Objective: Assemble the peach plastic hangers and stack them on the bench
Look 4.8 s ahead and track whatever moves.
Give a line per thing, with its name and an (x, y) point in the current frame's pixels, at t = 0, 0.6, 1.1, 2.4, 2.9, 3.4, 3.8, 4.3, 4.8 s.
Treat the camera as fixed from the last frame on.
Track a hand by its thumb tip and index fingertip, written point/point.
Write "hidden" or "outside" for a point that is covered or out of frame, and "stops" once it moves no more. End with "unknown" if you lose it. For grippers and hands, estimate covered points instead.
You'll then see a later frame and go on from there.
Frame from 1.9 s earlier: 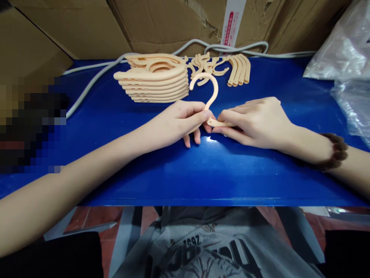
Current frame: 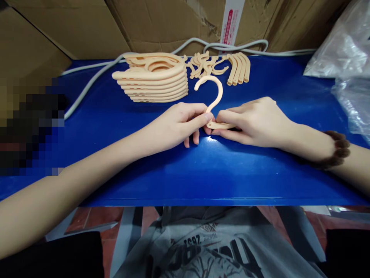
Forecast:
left hand: (215, 117)/(213, 129) (215, 117)/(212, 130) (215, 117)/(211, 130) (215, 118)/(211, 130) (215, 117)/(211, 130) (221, 120)/(212, 131) (221, 118)/(214, 124) (220, 116)/(218, 117) (222, 117)/(212, 121)
right hand: (214, 134)/(220, 126) (213, 133)/(219, 125) (214, 133)/(221, 126) (214, 134)/(218, 125) (214, 134)/(219, 125) (214, 134)/(219, 124) (215, 135)/(217, 125) (216, 134)/(213, 123) (216, 129)/(224, 124)

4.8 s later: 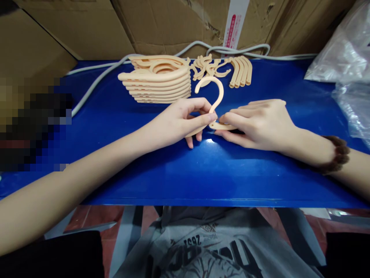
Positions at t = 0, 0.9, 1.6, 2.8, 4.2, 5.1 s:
peach hanger arm: (229, 127) (228, 124) (224, 129) (228, 128) (239, 121) (238, 91)
left hand: (224, 119)/(214, 123) (218, 121)/(218, 126) (220, 124)/(214, 129) (232, 125)/(216, 129) (219, 115)/(222, 117) (221, 125)/(225, 127)
right hand: (218, 131)/(225, 126) (218, 129)/(229, 123) (216, 135)/(229, 127) (215, 133)/(231, 130) (224, 127)/(236, 120) (225, 122)/(224, 120)

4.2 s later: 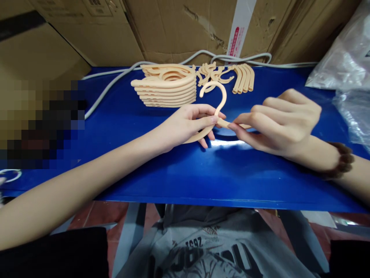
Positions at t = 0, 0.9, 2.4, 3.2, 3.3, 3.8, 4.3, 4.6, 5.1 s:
peach hanger body with hook: (217, 114) (219, 120) (229, 129) (242, 125) (242, 124) (241, 122) (241, 122) (241, 119) (240, 119)
peach hanger arm: (242, 126) (241, 98) (226, 99) (230, 94) (230, 94) (228, 100) (228, 106) (237, 107) (236, 106)
left hand: (223, 120)/(226, 122) (225, 129)/(228, 131) (226, 144)/(223, 138) (222, 138)/(224, 134) (221, 132)/(220, 129) (216, 126)/(215, 126) (215, 128)/(217, 128) (216, 129)/(218, 129) (218, 130)/(219, 129)
right hand: (227, 131)/(239, 125) (228, 126)/(228, 125) (227, 123)/(228, 121) (242, 110)/(236, 113) (244, 109)/(234, 113) (243, 110)/(234, 114) (240, 110)/(236, 115) (238, 82)/(233, 78) (205, 67)/(216, 62)

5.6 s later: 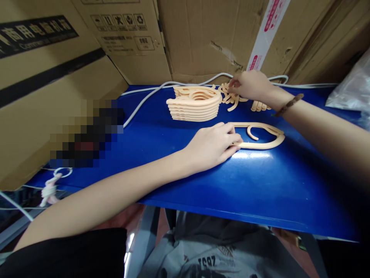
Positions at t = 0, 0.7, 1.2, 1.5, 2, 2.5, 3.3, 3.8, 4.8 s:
right hand: (229, 89)/(230, 87) (231, 86)/(232, 84) (232, 88)/(233, 85) (228, 87)/(239, 83) (224, 91)/(233, 80) (224, 90)/(226, 83) (220, 89)/(228, 83) (225, 84)/(232, 77) (226, 78)/(229, 79)

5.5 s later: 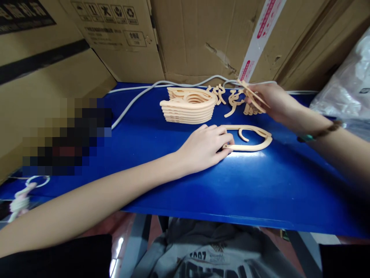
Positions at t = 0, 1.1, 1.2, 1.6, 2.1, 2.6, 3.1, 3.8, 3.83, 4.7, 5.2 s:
peach hanger body with hook: (250, 139) (253, 144) (252, 143) (252, 154) (252, 154) (252, 154) (252, 154) (254, 147) (254, 147) (263, 139) (264, 135)
peach hanger arm: (246, 127) (246, 131) (246, 131) (235, 128) (235, 128) (235, 128) (235, 128) (243, 131) (243, 130) (256, 124) (257, 119)
small curved peach clip: (253, 93) (274, 122) (275, 121) (261, 122) (235, 118) (238, 138) (244, 147) (231, 144) (230, 143) (232, 146) (219, 149)
small curved peach clip: (256, 104) (274, 134) (274, 134) (253, 140) (212, 130) (226, 129) (235, 135) (212, 138) (212, 138) hidden hidden
left hand: (231, 147)/(230, 147) (232, 158)/(233, 156) (233, 157)/(233, 155) (241, 142)/(236, 141) (231, 136)/(227, 136) (227, 129)/(218, 147) (230, 136)/(217, 155) (223, 137)/(203, 146) (222, 137)/(203, 146) (229, 158)/(225, 149) (229, 152)/(222, 147)
right hand: (245, 89)/(241, 96) (264, 113)/(264, 124) (266, 114)/(263, 124) (247, 111)/(244, 120) (227, 123)/(235, 122) (237, 128)/(238, 121) (247, 138)/(243, 134) (241, 158)/(247, 144) (240, 160)/(246, 146) (240, 155)/(242, 153) (241, 155)/(238, 145)

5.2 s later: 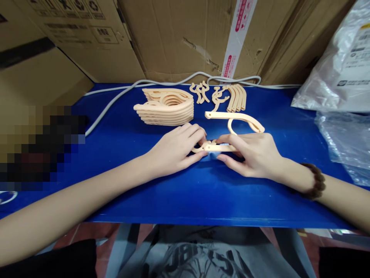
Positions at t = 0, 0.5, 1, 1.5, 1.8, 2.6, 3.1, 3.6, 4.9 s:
small curved peach clip: (199, 149) (198, 140) (200, 141) (205, 140) (205, 141) (204, 141) (203, 146) stops
left hand: (209, 152)/(203, 146) (202, 143)/(199, 144) (197, 144)/(192, 152) (200, 142)/(202, 147) (201, 141)/(196, 152) (200, 140)/(199, 149) (209, 151)/(196, 151) stops

